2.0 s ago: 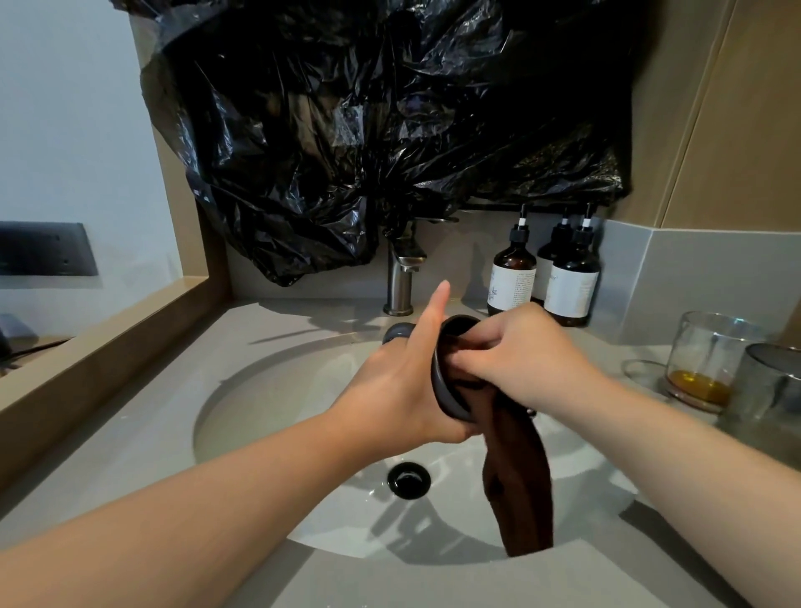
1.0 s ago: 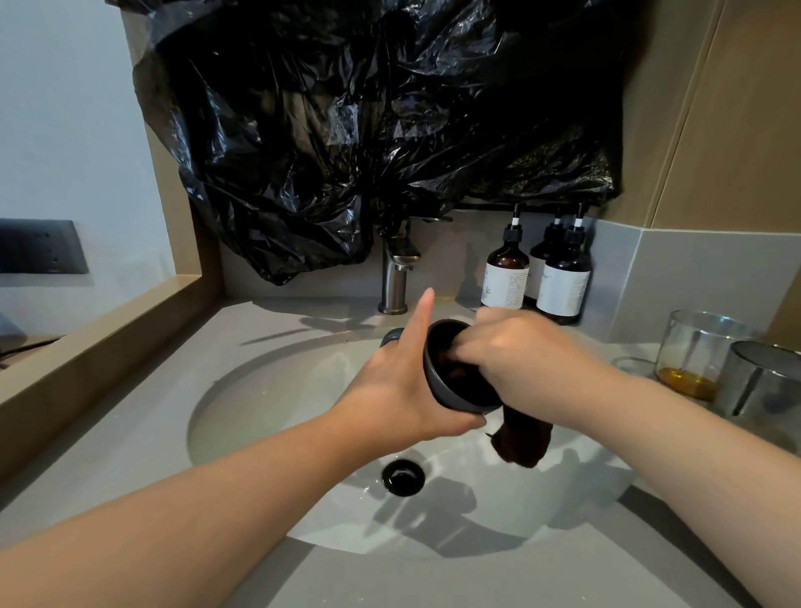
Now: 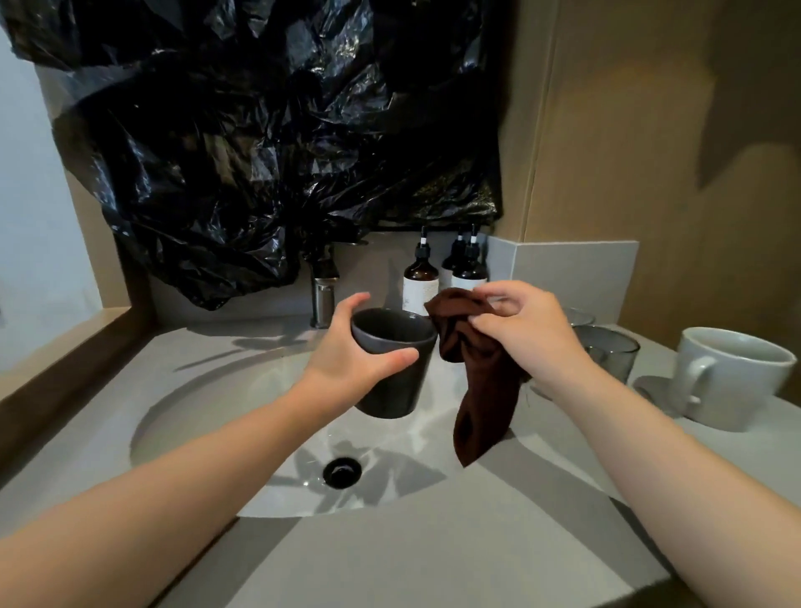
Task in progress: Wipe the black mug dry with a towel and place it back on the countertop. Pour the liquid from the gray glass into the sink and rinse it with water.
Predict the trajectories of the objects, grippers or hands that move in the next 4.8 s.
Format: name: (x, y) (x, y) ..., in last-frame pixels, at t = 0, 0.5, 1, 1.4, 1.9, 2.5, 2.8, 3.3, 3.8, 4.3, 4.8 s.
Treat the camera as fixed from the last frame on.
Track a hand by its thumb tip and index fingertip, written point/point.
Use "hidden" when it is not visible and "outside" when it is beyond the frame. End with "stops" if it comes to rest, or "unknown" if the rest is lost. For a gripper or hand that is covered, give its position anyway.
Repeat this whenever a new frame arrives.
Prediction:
black mug: (393, 364) (569, 376) (705, 441) (718, 432) (697, 425) (693, 419) (694, 415) (689, 412) (695, 412) (657, 411) (681, 398)
brown towel: (483, 370) (688, 370) outside outside outside stops
gray glass: (608, 355) (608, 355) (608, 355) (608, 355) (608, 355) (608, 355) (608, 355) (600, 369) (637, 371) (637, 371) (620, 369)
white mug: (731, 379) (731, 379) (731, 379) (731, 379) (731, 379) (731, 379) (731, 379) (731, 379) (710, 358) (657, 341) (657, 341)
left hand: (412, 352)/(373, 293) (600, 351)/(533, 289) (763, 433)/(661, 347) (776, 428)/(677, 343) (738, 448)/(637, 327) (600, 392)/(622, 369) (585, 373)/(556, 318) (598, 399)/(568, 331) (669, 390)/(634, 324) (582, 339)/(578, 316) (639, 381)/(578, 345)
right hand: (472, 318)/(467, 293) (686, 277)/(677, 254) outside outside/(798, 403) (686, 390)/(684, 335) (676, 383)/(685, 335) (685, 384)/(693, 329) (681, 384)/(687, 325) (743, 341)/(750, 315) (677, 373)/(675, 324) (720, 389)/(745, 321)

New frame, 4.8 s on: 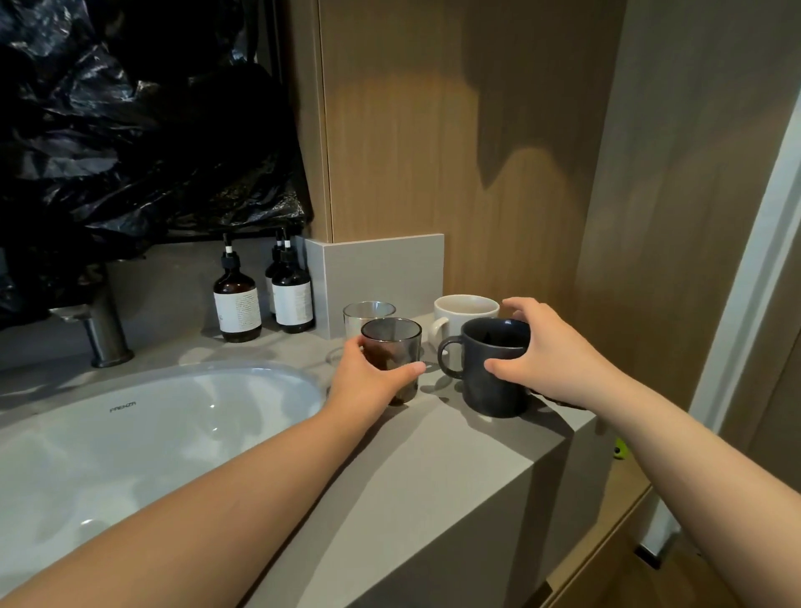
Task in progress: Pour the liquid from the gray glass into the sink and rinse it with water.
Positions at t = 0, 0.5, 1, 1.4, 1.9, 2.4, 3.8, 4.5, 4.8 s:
black mug: (493, 367) (498, 346) (498, 346) hidden hidden hidden hidden hidden hidden
gray glass: (393, 357) (336, 368) (22, 415) (62, 432) (22, 456) (3, 437) (66, 409) (87, 393) (85, 388)
left hand: (425, 363)/(380, 338) (372, 363)/(339, 344) (96, 414)/(47, 388) (69, 437)/(114, 372) (15, 443)/(100, 387) (72, 448)/(54, 406) (120, 418)/(98, 393) (111, 389)/(84, 364) (113, 378)/(84, 351)
right hand: (481, 358)/(497, 296) (419, 355)/(414, 311) (144, 357)/(150, 329) (112, 274)/(137, 248) (117, 254)/(127, 258) (115, 253)/(129, 258) (103, 358)/(104, 390) (147, 364)/(116, 405) (146, 366)/(114, 417)

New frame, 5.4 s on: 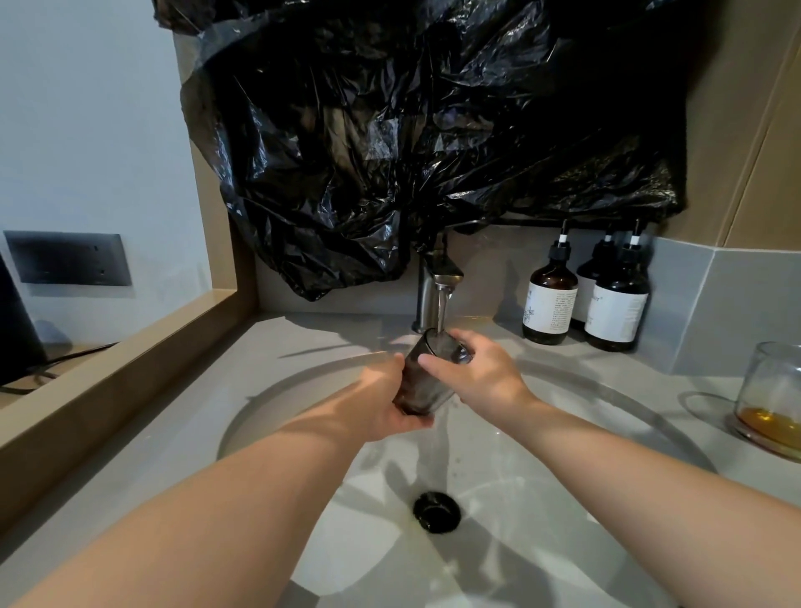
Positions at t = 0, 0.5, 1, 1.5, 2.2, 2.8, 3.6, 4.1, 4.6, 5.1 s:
gray glass: (431, 374) (429, 375) (435, 377) (450, 376) (455, 354) (442, 371) (434, 367) (436, 373) (451, 365) (453, 361)
left hand: (406, 356)/(427, 369) (409, 356)/(421, 375) (437, 344)/(420, 343) (440, 369)/(422, 333) (423, 340)/(439, 341) (435, 330)/(434, 342) (419, 347)/(423, 363) (409, 369)/(423, 376) (449, 353)/(425, 330) (462, 339)/(423, 313)
right hand: (419, 351)/(439, 331) (429, 339)/(443, 340) (436, 413)/(437, 334) (435, 403)/(450, 368) (448, 339)/(433, 355) (424, 393)/(446, 360) (432, 360)/(450, 349) (418, 358)/(438, 340) (467, 338)/(443, 372) (468, 338)/(443, 358)

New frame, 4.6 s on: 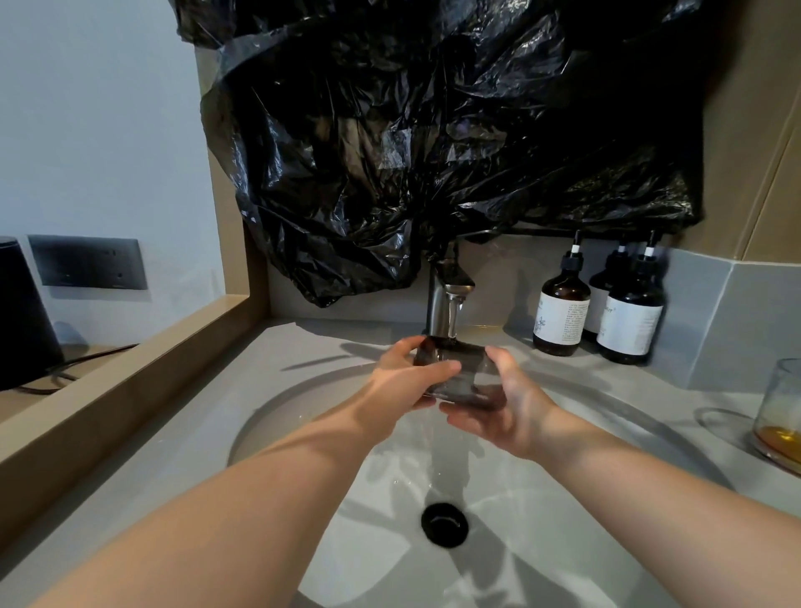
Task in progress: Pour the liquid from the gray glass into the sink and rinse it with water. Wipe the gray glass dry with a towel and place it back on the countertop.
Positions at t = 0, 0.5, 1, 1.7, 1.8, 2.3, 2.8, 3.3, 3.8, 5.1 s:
brown towel: hidden hidden hidden hidden hidden hidden hidden hidden outside (617, 375)
gray glass: (461, 375) (463, 372) (471, 371) (453, 358) (454, 365) (453, 414) (450, 427) (634, 385) outside (478, 398)
left hand: (459, 364)/(435, 339) (472, 350)/(432, 322) (461, 401)/(444, 330) (452, 394)/(433, 338) (428, 390)/(438, 331) (413, 389)/(466, 366) (409, 418)/(454, 395) (672, 438)/(619, 387) outside (500, 370)/(488, 402)
right hand: (477, 348)/(452, 381) (478, 348)/(453, 367) (487, 345)/(474, 371) (486, 263)/(496, 248) (482, 238)/(494, 210) (495, 274)/(486, 237) (505, 286)/(501, 231) (768, 403)/(728, 331) outside (582, 340)/(607, 289)

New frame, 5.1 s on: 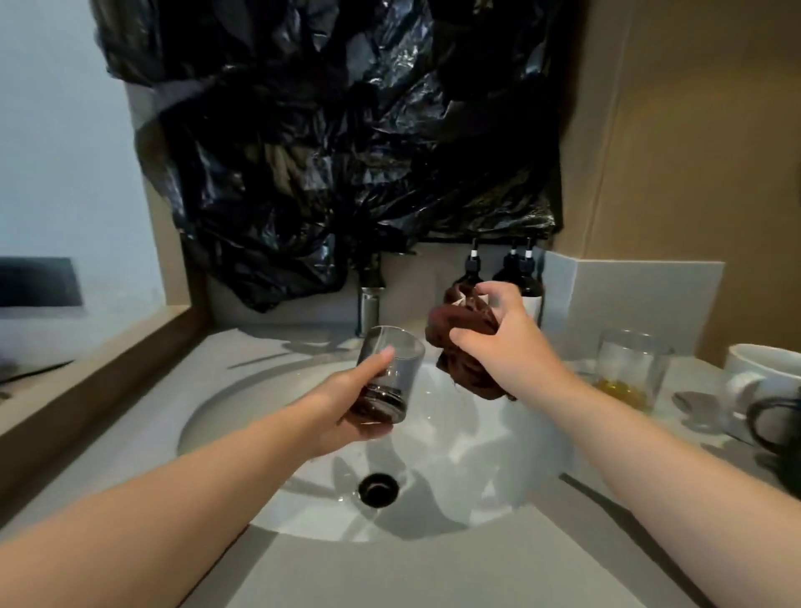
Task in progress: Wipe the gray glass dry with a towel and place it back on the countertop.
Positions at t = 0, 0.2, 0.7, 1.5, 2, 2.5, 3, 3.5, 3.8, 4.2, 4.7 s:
brown towel: (466, 345) (412, 349) (402, 395) (395, 399) (408, 366) (399, 394) (396, 378) (402, 398) (443, 378) (452, 414) (460, 413)
gray glass: (387, 375) (377, 371) (374, 402) (375, 397) (376, 396) (377, 402) (380, 406) (375, 397) (380, 390) (380, 403) (393, 408)
left hand: (398, 351)/(398, 378) (370, 338)/(393, 371) (370, 349)/(394, 388) (369, 346)/(391, 383) (379, 343)/(394, 384) (359, 340)/(377, 383) (366, 339)/(377, 383) (349, 347)/(380, 388) (359, 341)/(390, 385) (367, 348)/(404, 399) (394, 358)/(399, 389)
right hand: (453, 323)/(471, 285) (398, 338)/(395, 314) (379, 393)/(370, 375) (378, 400)/(371, 378) (396, 357)/(395, 336) (381, 391)/(381, 382) (381, 373)/(380, 366) (381, 392)/(375, 379) (431, 349)/(425, 340) (414, 392)/(395, 382) (413, 384)/(418, 395)

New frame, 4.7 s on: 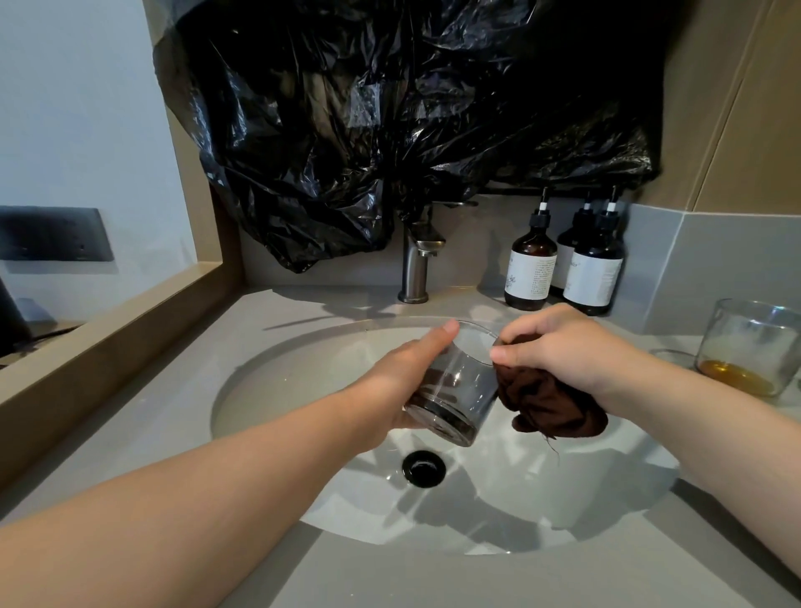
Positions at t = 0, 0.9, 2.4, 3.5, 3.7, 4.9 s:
brown towel: (548, 395) (515, 349) (494, 383) (570, 407) (567, 410) (512, 420)
left hand: (456, 325)/(458, 362) (454, 321)/(461, 368) (442, 304)/(460, 349) (446, 311)/(484, 379) (450, 316)/(462, 347) (440, 318)/(464, 357)
right hand: (481, 357)/(491, 371) (483, 314)/(490, 288) (462, 335)/(456, 303) (491, 348)/(484, 340) (488, 349)/(484, 342) (450, 361)/(451, 354)

